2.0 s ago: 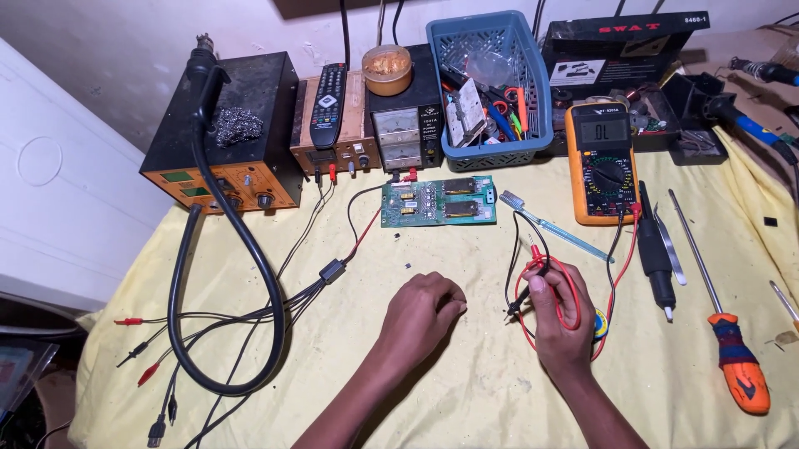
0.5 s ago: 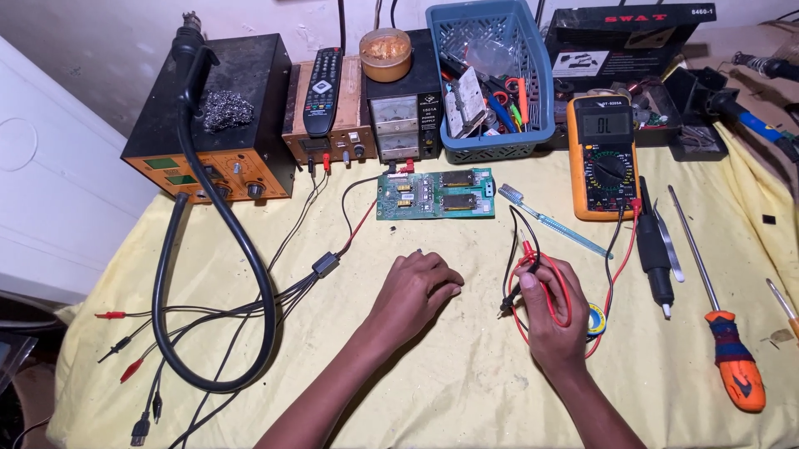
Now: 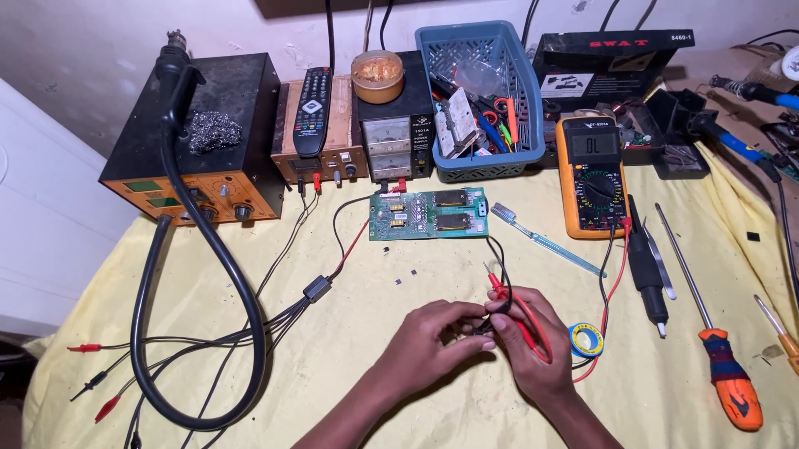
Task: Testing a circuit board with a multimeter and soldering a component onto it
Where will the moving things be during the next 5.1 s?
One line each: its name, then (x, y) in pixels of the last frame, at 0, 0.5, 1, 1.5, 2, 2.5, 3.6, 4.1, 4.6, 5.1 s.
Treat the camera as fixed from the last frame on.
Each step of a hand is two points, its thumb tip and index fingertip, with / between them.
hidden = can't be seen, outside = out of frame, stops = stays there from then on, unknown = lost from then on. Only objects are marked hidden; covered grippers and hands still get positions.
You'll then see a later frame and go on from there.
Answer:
black multimeter probe: (494, 318) (424, 267) (435, 274) stops
red multimeter probe: (512, 312) (522, 305) (513, 311) (502, 314) stops
left hand: (487, 336)/(486, 310) (441, 281)/(441, 279) (449, 286)/(448, 289) stops
right hand: (499, 316)/(489, 304) (507, 310)/(501, 288) (517, 300)/(506, 309) (497, 302)/(488, 313) (491, 305)/(481, 315) (489, 304)/(479, 315) (490, 303)/(480, 314) (486, 307)/(478, 318) (484, 307)/(477, 317) (491, 303)/(482, 313)

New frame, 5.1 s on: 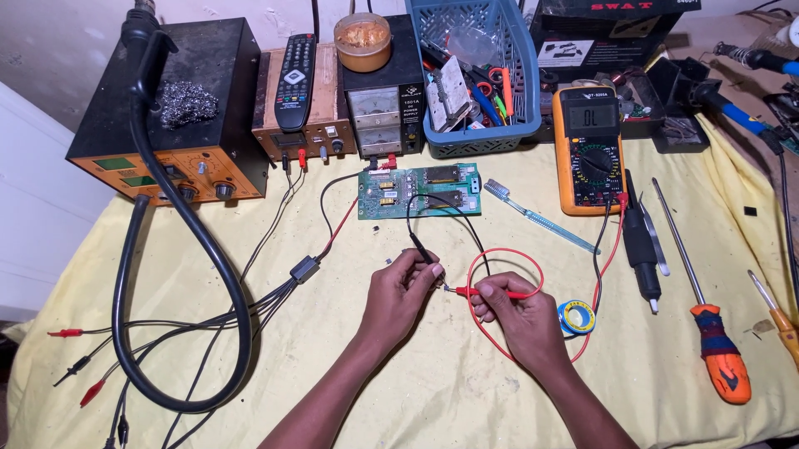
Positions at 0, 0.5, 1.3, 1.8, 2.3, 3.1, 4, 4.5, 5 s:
red multimeter probe: (489, 293) (491, 287) (488, 277) stops
right hand: (484, 284)/(474, 294) (483, 279)/(474, 286) (481, 266)/(475, 277) stops

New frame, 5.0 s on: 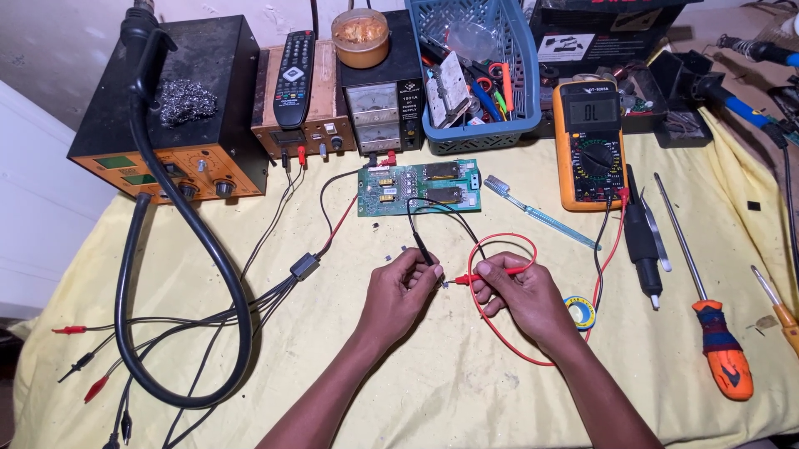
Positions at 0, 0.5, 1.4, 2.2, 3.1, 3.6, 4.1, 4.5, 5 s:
black multimeter probe: (426, 254) (426, 254) (426, 253) (497, 267) (575, 251) (563, 246) (550, 238) (536, 247) (526, 249)
red multimeter probe: (487, 276) (487, 275) (487, 276) (521, 267) (583, 259) (569, 255) (559, 248) (544, 248) (533, 243)
green circuit board: (419, 188) (419, 188) (419, 188) (419, 188) (421, 190) (425, 188) (417, 195) (440, 354) (449, 353)
left hand: (436, 270)/(439, 269) (436, 269)/(438, 269) (436, 269)/(438, 268) (490, 282)/(493, 257) (403, 210)/(384, 169) (423, 222)/(420, 159) (414, 242)/(394, 148) (424, 403)/(433, 291) (452, 401)/(449, 308)
right hand: (480, 264)/(474, 275) (479, 265)/(473, 275) (480, 265)/(474, 275) (504, 276)/(495, 264) (565, 258)/(562, 250) (552, 254)/(548, 249) (544, 249)/(544, 234) (525, 256)/(531, 232) (519, 260)/(523, 222)

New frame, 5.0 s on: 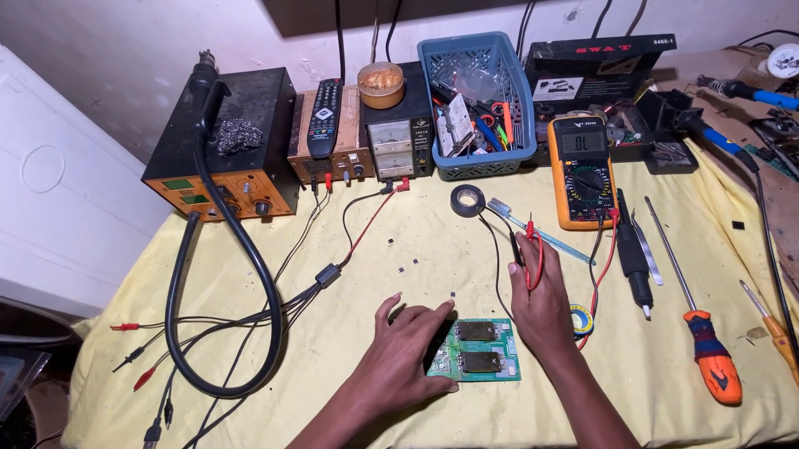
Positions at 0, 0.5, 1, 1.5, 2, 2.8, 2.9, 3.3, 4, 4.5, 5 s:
black multimeter probe: (517, 252) (520, 270) (495, 264) stops
red multimeter probe: (529, 253) (522, 263) (545, 265) (545, 265) (545, 265) hidden hidden hidden hidden hidden hidden
metal tweezers: (647, 251) (647, 251) (647, 251) (657, 223) (662, 221) (393, 239) (375, 234) (409, 264) (433, 286) (437, 291) (430, 289)
left hand: (455, 391)/(453, 307) (454, 345)/(445, 294) (428, 276)/(427, 262) (419, 268)/(420, 259) (418, 270)/(419, 259) (390, 254)/(392, 232) (373, 248)/(375, 226) (400, 271)/(411, 262) (429, 288)/(436, 282) (433, 293)/(442, 288) (423, 292)/(431, 286)
right hand: (515, 267)/(518, 234) (507, 270)/(524, 230) (614, 221)/(615, 233) (652, 237)/(646, 224) (647, 230)/(683, 202) (516, 240)/(512, 227) (531, 241)/(526, 229) (517, 249)/(509, 238) stops

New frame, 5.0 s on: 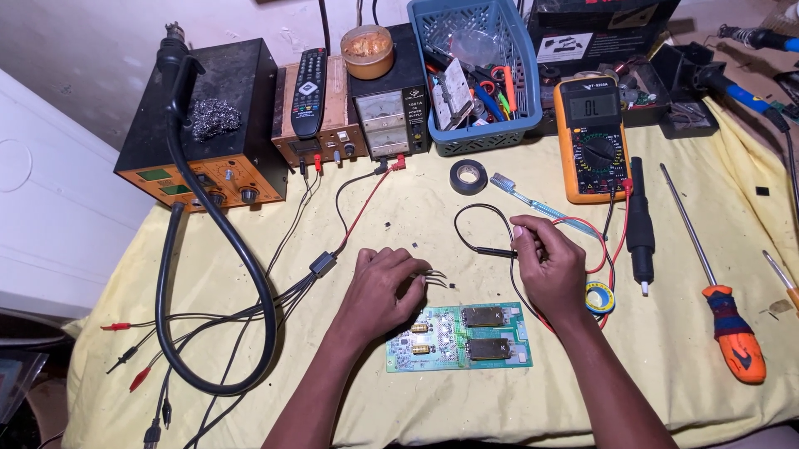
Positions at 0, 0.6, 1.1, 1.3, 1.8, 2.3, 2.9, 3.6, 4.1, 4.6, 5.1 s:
metal tweezers: (429, 277) (433, 271) (433, 270) (432, 271) (427, 262) (434, 279) (434, 280) (424, 266) (371, 227) (416, 270) (426, 302)
small black chip: (452, 286) (452, 286) (452, 286) (452, 286) (452, 286) (451, 285) (452, 285) (442, 270) (387, 223) (435, 271) (444, 309)
left hand: (422, 280)/(431, 273) (427, 273)/(435, 266) (425, 272)/(434, 263) (425, 272)/(434, 264) (419, 266)/(427, 259) (428, 279)/(437, 274) (429, 282)/(438, 277) (415, 268)/(422, 259) (363, 236)/(370, 224) (406, 278)/(414, 266) (413, 308)/(423, 297)

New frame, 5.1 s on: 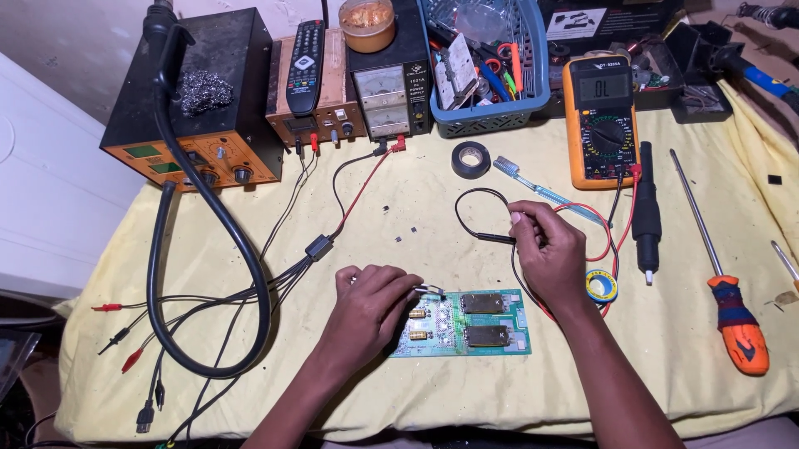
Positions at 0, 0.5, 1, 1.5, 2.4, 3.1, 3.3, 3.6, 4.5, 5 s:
metal tweezers: (424, 289) (431, 313) stops
small black chip: (443, 297) (446, 315) stops
left hand: (411, 295)/(422, 284) (414, 322)/(425, 308) stops

